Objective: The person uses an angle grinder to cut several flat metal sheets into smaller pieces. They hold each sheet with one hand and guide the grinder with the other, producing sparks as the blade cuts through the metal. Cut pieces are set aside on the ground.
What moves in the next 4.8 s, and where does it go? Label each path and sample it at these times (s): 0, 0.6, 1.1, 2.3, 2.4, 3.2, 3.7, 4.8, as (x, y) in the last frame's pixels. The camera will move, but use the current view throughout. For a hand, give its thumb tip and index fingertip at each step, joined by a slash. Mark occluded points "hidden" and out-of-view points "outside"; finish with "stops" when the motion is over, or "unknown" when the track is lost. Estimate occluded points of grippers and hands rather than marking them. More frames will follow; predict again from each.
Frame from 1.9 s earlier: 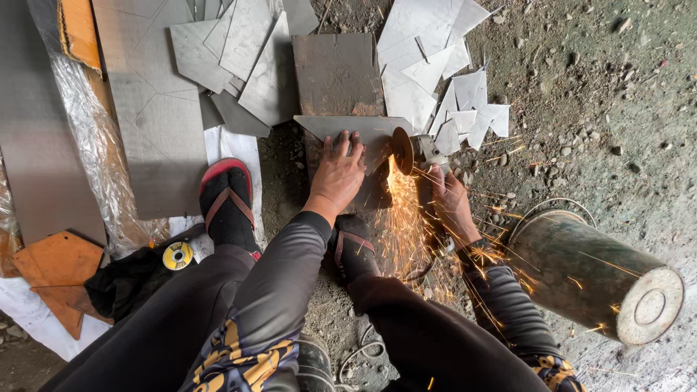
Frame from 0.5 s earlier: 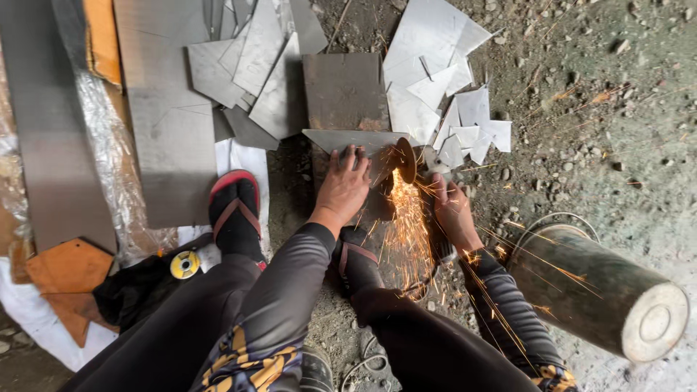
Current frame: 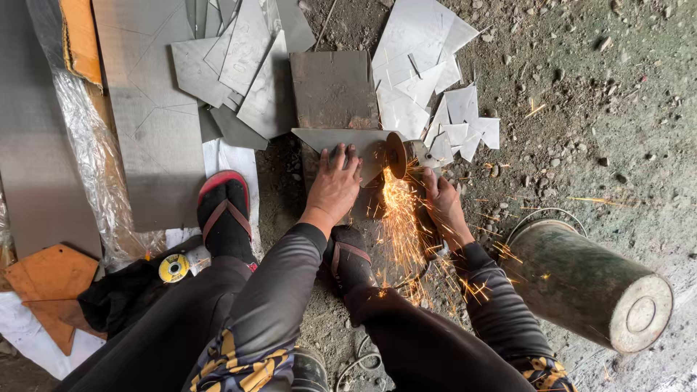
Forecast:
angle grinder: (423, 179) (421, 178) (423, 172) (420, 168) (419, 169) (431, 206) (429, 225) (430, 236)
pointed gray metal sheet piece: (357, 147) (357, 145) (358, 144) (355, 144) (354, 144) (351, 148) (343, 154) (185, 77)
left hand: (355, 179)/(357, 159) (354, 178)/(356, 159) (355, 178)/(358, 160) (351, 178)/(356, 157) (351, 178)/(356, 157) (305, 158)/(284, 153) (285, 137)/(281, 135) (171, 43)/(121, 14)
right hand: (429, 173)/(427, 178) (426, 169)/(423, 180) (429, 162)/(428, 178) (424, 156)/(426, 175) (424, 160)/(424, 177) (449, 186)/(430, 199) (448, 209)/(427, 221) (450, 219)/(428, 231)

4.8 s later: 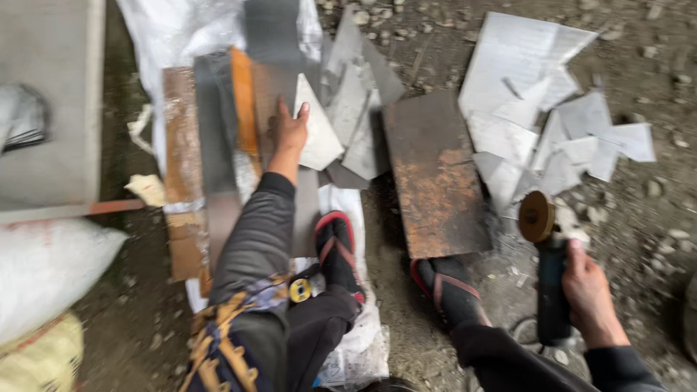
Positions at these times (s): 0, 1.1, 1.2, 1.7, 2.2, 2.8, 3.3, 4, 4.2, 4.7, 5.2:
angle grinder: (551, 261) (584, 265) (585, 265) (580, 265) (574, 264) (579, 269) (582, 271) (580, 274) stops
pointed gray metal sheet piece: (314, 131) (333, 115) stops
pointed gray metal sheet piece: (503, 145) (490, 144) (493, 143) (492, 145) (468, 177) (481, 181) (500, 116) (493, 136) (479, 134) (452, 140) (433, 143)
small triangular metal offcut: (487, 166) (487, 166) (487, 166) (488, 117) (522, 101) stops
left hand: (306, 109)/(278, 98) (497, 204)/(469, 196) (498, 202)/(470, 197) (465, 184)/(466, 187) (417, 197)/(401, 193) (490, 160)/(483, 138) (468, 108)/(456, 111) (481, 126)/(453, 129) (461, 121)/(443, 124) (418, 122)/(411, 110) (406, 118)/(398, 120)
right hand: (576, 241)/(549, 256) (625, 260)/(578, 266) (623, 261)/(577, 266) (620, 259)/(575, 267) (608, 256)/(571, 260) (612, 265)/(575, 267) (618, 266)/(580, 268) (613, 268)/(577, 270) (613, 269)/(577, 269) (612, 271)/(576, 276) (609, 271)/(573, 277)

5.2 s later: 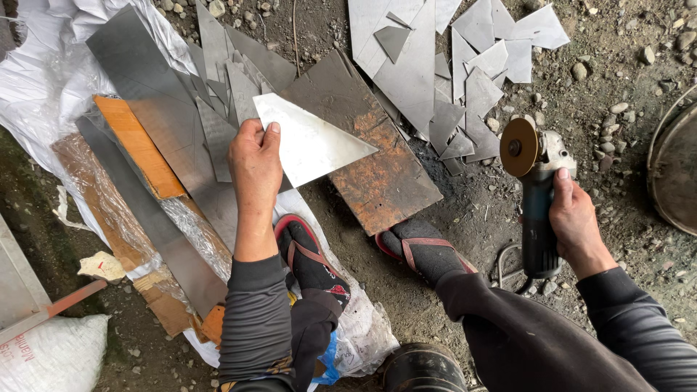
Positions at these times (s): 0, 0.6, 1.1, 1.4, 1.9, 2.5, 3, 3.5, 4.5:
angle grinder: (538, 187) (529, 181) (459, 173) (416, 163) (450, 145) (486, 137) (422, 161) (440, 157) (565, 172)
pointed gray metal sheet piece: (307, 142) (329, 127) (366, 165) (355, 179) (365, 173) (358, 173) (354, 182) (360, 178) (376, 138)
left hand: (277, 123)/(273, 128) (287, 122)/(284, 129) (342, 182)/(345, 171) (344, 188)/(349, 182) (337, 191)/(340, 179) (326, 190)/(331, 184) (340, 192)/(345, 187) (340, 194)/(345, 187) (371, 86)/(374, 71)
right hand: (565, 170)/(538, 187) (554, 166)/(530, 182) (449, 184)/(470, 160) (406, 191)/(443, 164) (436, 166)/(479, 153) (465, 156)/(509, 150) (417, 192)/(456, 171) (431, 182)/(472, 168) (592, 165)/(565, 158)

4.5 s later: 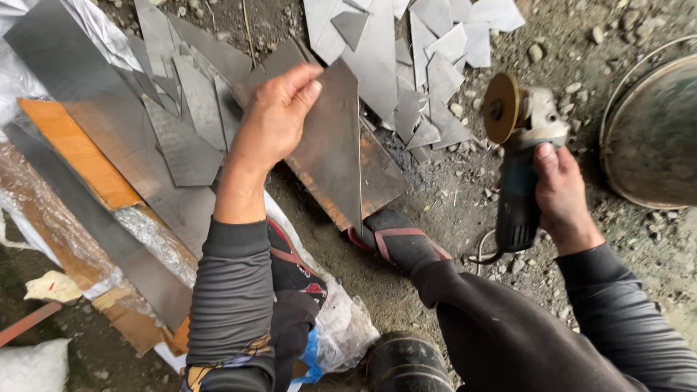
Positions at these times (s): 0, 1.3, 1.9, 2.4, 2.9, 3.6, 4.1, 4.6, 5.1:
angle grinder: (523, 155) (505, 162) (467, 199) (486, 195) (473, 191) (468, 190) (473, 186) (460, 176) (454, 169)
pointed gray metal sheet piece: (332, 136) (346, 140) (344, 131) (348, 127) (361, 141) (365, 149) stops
left hand: (321, 83)/(323, 67) (314, 169)/(298, 183) (310, 149)/(288, 146) (342, 135)/(318, 113) (360, 148)/(344, 127) (359, 148)/(332, 127) (307, 153)/(292, 165) (368, 161)/(348, 146) (368, 164)/(346, 144)
right hand: (546, 146)/(522, 141) (544, 153)/(494, 154) (495, 189)/(463, 199) (524, 176)/(473, 197) (498, 177)/(470, 193) (477, 179)/(471, 182) (483, 175)/(476, 178) (464, 165)/(468, 167) (457, 159)/(465, 164)

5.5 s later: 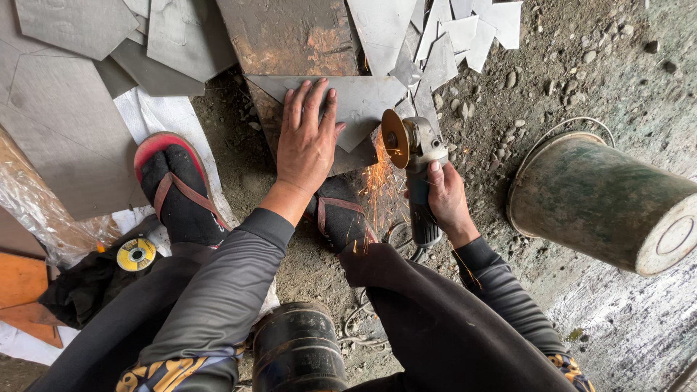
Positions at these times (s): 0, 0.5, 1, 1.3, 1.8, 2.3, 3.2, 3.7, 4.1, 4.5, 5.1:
angle grinder: (419, 169) (416, 163) (418, 158) (419, 151) (418, 152) (419, 152) (414, 152) (416, 146) (414, 142) (415, 133) (415, 128)
pointed gray metal sheet piece: (346, 105) (346, 107) (345, 103) (347, 102) (348, 102) (347, 100) (345, 99) (346, 97) (343, 98) (339, 97) (338, 93)
left hand: (345, 126)/(331, 92) (342, 127)/(329, 93) (339, 125)/(330, 93) (336, 123)/(328, 93) (342, 125)/(329, 92) (337, 124)/(331, 102) (336, 124)/(329, 93) (332, 126)/(328, 96) (340, 124)/(328, 93) (334, 127)/(331, 110) (334, 130)/(330, 123)
right hand: (436, 164)/(422, 170) (428, 157)/(421, 161) (429, 158)/(422, 161) (431, 150)/(423, 157) (432, 153)/(423, 150) (429, 150)/(421, 155) (424, 152)/(422, 158) (423, 146)/(422, 154) (422, 144)/(411, 145) (425, 135)/(414, 135) (426, 127)/(412, 134)

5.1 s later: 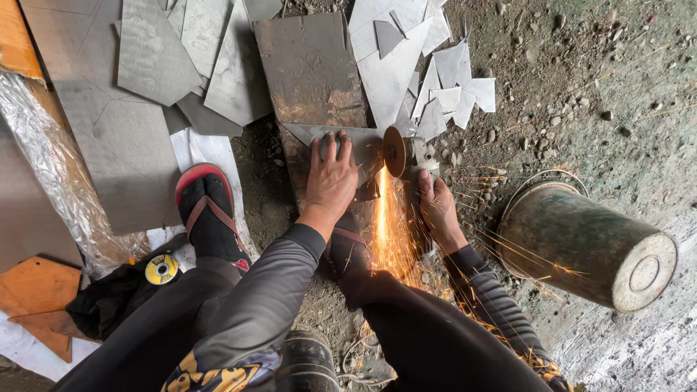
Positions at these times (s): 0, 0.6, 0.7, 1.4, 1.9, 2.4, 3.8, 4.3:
angle grinder: (416, 174) (415, 171) (414, 170) (413, 168) (413, 166) (412, 185) (437, 213) (442, 213)
pointed gray metal sheet piece: (353, 145) (353, 146) (354, 146) (351, 147) (351, 146) (354, 150) (350, 179) (348, 167)
left hand: (349, 174)/(345, 169) (352, 169)/(347, 155) (349, 170)/(345, 158) (352, 167)/(345, 145) (349, 167)/(345, 150) (354, 169)/(347, 140) (363, 175)/(373, 182) (349, 204)/(344, 209)
right hand: (426, 173)/(414, 180) (422, 172)/(419, 177) (423, 169)/(419, 174) (422, 166)/(422, 175) (421, 164)/(415, 171) (423, 171)/(415, 186) (459, 201)/(435, 210) (465, 203)/(440, 208)

